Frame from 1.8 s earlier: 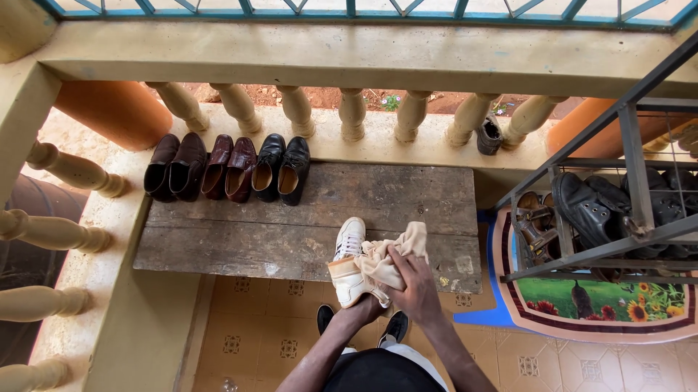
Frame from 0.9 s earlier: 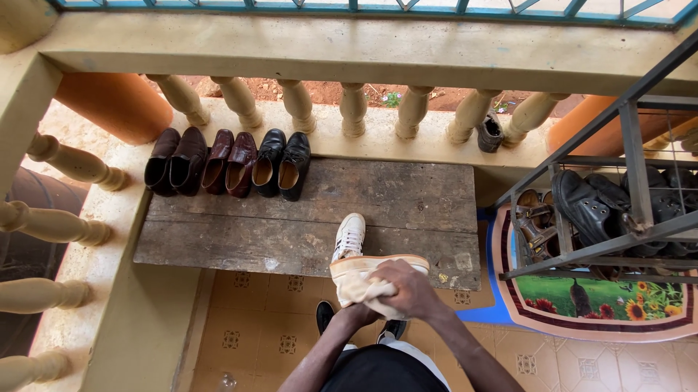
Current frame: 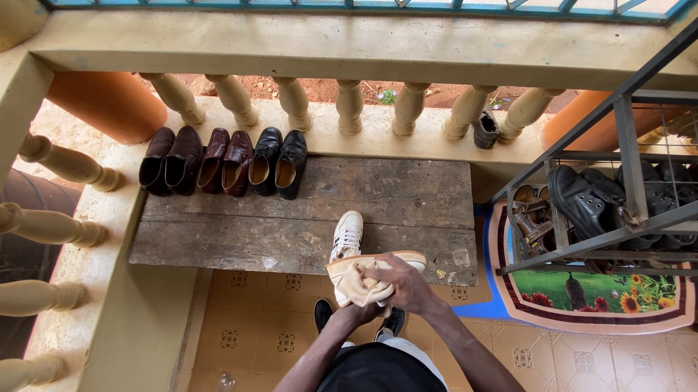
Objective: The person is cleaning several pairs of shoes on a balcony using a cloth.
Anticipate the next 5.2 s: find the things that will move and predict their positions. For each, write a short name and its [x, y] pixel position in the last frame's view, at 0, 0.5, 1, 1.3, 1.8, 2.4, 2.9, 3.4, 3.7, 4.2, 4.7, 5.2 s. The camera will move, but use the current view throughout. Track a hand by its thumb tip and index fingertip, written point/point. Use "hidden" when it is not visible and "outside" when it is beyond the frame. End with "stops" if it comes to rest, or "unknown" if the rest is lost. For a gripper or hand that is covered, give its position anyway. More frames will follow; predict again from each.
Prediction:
white sneaker with black stripes: [374, 273] [368, 267] [364, 267] [363, 263] [359, 269] [356, 269] [356, 263] [358, 259] [360, 264] [361, 263] [364, 259] [369, 256]
beige cleaning cloth: [365, 284] [376, 259] [396, 235] [398, 229] [393, 244] [390, 241] [383, 253] [376, 254] [409, 232] [403, 230] stops
left hand: [386, 302]/[392, 282] [367, 285]/[378, 268] [382, 297]/[383, 268] [377, 288]/[384, 269] [378, 295]/[382, 269] [373, 291]/[379, 272] [367, 284]/[373, 265] [374, 284]/[379, 270] [374, 289]/[379, 277] [377, 284]/[380, 270] [369, 277]/[374, 270] [373, 272]/[377, 266]
right hand: [370, 298]/[362, 277] [372, 276]/[377, 258] [396, 249]/[402, 240] [392, 252]/[393, 235] [380, 264]/[383, 249] [384, 263]/[383, 249] [374, 272]/[374, 261] [375, 273]/[371, 261] [404, 249]/[408, 239] [403, 250]/[409, 238] stops

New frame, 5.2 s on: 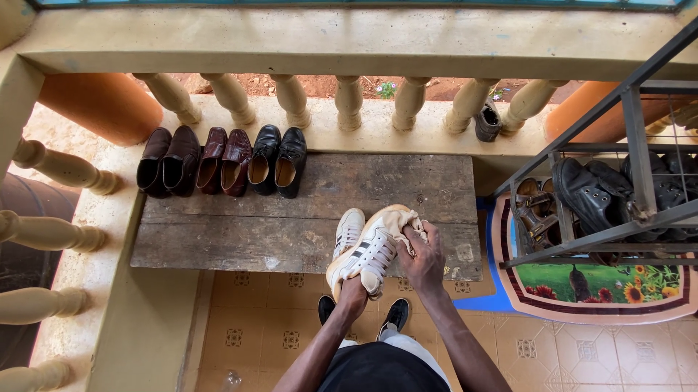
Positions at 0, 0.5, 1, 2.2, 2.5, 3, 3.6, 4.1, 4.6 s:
white sneaker with black stripes: [369, 252] [366, 252] [362, 255] [367, 243] [370, 256] [379, 257] [380, 254] [379, 246] [389, 241]
beige cleaning cloth: [401, 224] [396, 229] [377, 251] [371, 264] [381, 243] [411, 254] [421, 253] [406, 241] [420, 229]
left hand: [373, 268]/[377, 262] [369, 268]/[375, 266] [370, 275]/[372, 267] [350, 253]/[365, 244] [357, 258]/[368, 251] [369, 270]/[376, 260] [363, 263]/[371, 259] [369, 258]/[373, 255] [365, 267]/[365, 269]
right hand: [398, 245]/[406, 228] [392, 254]/[399, 234] [379, 265]/[379, 247] [374, 281]/[379, 262] [384, 252]/[390, 237] [411, 248]/[412, 247] [419, 249]/[420, 247] [413, 252]/[415, 241] [399, 265]/[402, 253]

